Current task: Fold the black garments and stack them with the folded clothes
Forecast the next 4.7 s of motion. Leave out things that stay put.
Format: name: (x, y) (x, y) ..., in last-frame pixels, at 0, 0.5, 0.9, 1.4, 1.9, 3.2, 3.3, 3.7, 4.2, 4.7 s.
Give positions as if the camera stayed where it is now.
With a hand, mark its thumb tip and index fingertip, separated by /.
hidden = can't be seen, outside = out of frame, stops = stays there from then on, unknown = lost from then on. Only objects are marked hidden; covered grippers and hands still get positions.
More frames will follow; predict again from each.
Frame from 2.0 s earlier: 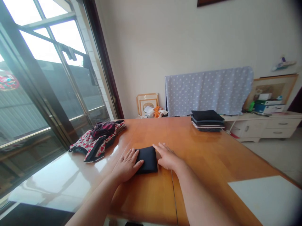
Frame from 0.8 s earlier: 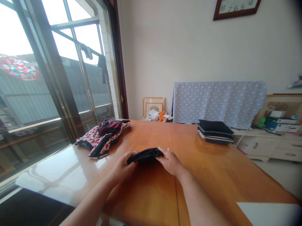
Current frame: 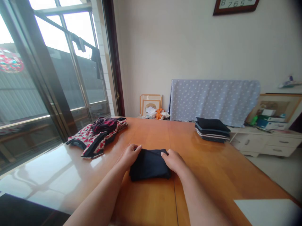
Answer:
black garment: (150, 164) (150, 165) (144, 163) (144, 164) (143, 165) (144, 166) (145, 166) (146, 166) (146, 165) (148, 164)
left hand: (143, 145)/(141, 149) (141, 150)/(136, 146) (135, 151)/(133, 149) (136, 153)/(135, 151) (133, 152)/(135, 151) (130, 144)/(134, 154) (132, 147)/(132, 152) (136, 153)/(136, 152) (135, 149)/(135, 152) (137, 145)/(141, 153)
right hand: (163, 152)/(166, 156) (158, 156)/(160, 157) (141, 180)/(141, 162) (144, 160)/(144, 161) (145, 156)/(144, 155) (146, 153)/(144, 151) (147, 154)/(144, 152) (143, 153)/(142, 151) (147, 154)/(145, 151) (152, 149)/(151, 147)

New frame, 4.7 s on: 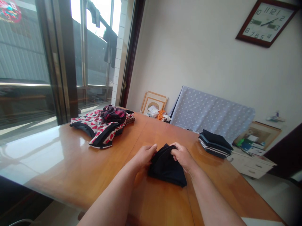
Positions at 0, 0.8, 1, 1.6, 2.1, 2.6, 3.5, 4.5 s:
black garment: (166, 167) (167, 165) (167, 164) (171, 165) stops
left hand: (158, 145)/(158, 154) (158, 155)/(156, 145) (158, 151)/(156, 143) (169, 162)/(167, 154) (170, 163)/(168, 154) unknown
right hand: (172, 153)/(170, 150) (182, 158)/(182, 161) (186, 167)/(186, 170) (180, 179)/(185, 174) (187, 181)/(185, 173) (188, 188)/(185, 184) (185, 194)/(184, 183) (185, 199)/(184, 184)

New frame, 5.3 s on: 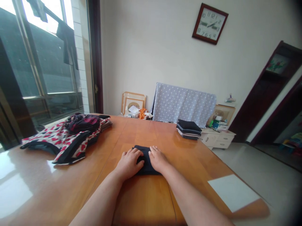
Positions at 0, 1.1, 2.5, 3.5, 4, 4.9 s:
black garment: (146, 161) (148, 161) (144, 161) (161, 160) (163, 162) (168, 162)
left hand: (142, 162)/(143, 158) (137, 159)/(139, 156) (134, 148)/(135, 154) (137, 161)/(137, 153) (137, 158)/(139, 152) (155, 159)/(150, 150)
right hand: (150, 150)/(151, 146) (168, 149)/(165, 147) (135, 159)/(140, 159) (181, 147)/(180, 147) (187, 157)/(187, 158) (190, 157)/(190, 159)

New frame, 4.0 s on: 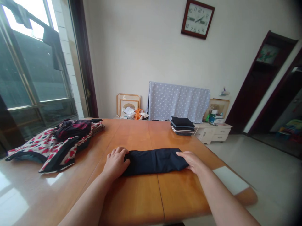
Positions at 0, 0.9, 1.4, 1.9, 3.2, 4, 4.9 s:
left hand: (127, 160)/(129, 154) (145, 159)/(141, 151) (169, 164)/(165, 153) (171, 168)/(165, 152) (174, 163)/(169, 150) (165, 167)/(162, 154) (166, 174)/(161, 151)
right hand: (177, 155)/(178, 155) (181, 154)/(181, 156) (183, 148)/(179, 154) (178, 154)/(179, 155) (179, 157)/(179, 156) (179, 157)/(180, 156) (164, 149)/(163, 146)

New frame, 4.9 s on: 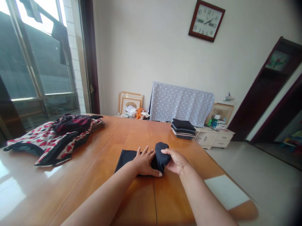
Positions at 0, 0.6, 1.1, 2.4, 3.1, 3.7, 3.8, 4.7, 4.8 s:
black garment: (145, 161) (138, 163) (133, 165) (130, 165) (133, 163) (137, 163) stops
left hand: (162, 177)/(159, 153) (123, 158)/(127, 155) (122, 159)/(127, 158) (121, 149)/(123, 153) (124, 153)/(124, 149) (131, 162)/(135, 154) stops
right hand: (162, 152)/(161, 149) (149, 154)/(151, 150) (137, 158)/(138, 154) (134, 153)/(135, 151) (143, 152)/(141, 150) (147, 152)/(145, 149) (153, 151)/(151, 149) (150, 171)/(150, 164) (148, 170)/(152, 161)

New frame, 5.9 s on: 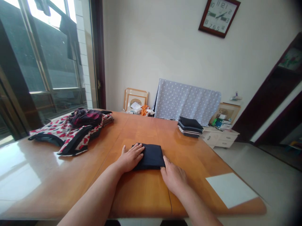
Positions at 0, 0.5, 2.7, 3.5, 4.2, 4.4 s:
black garment: (149, 156) (144, 157) (141, 159) (141, 159) (144, 158) (144, 158)
left hand: (143, 154)/(146, 149) (138, 147)/(140, 144) (139, 147)/(143, 146) (141, 149)/(144, 146) (139, 149)/(138, 142) (138, 148)/(141, 143)
right hand: (164, 168)/(165, 156) (147, 168)/(144, 157) unknown

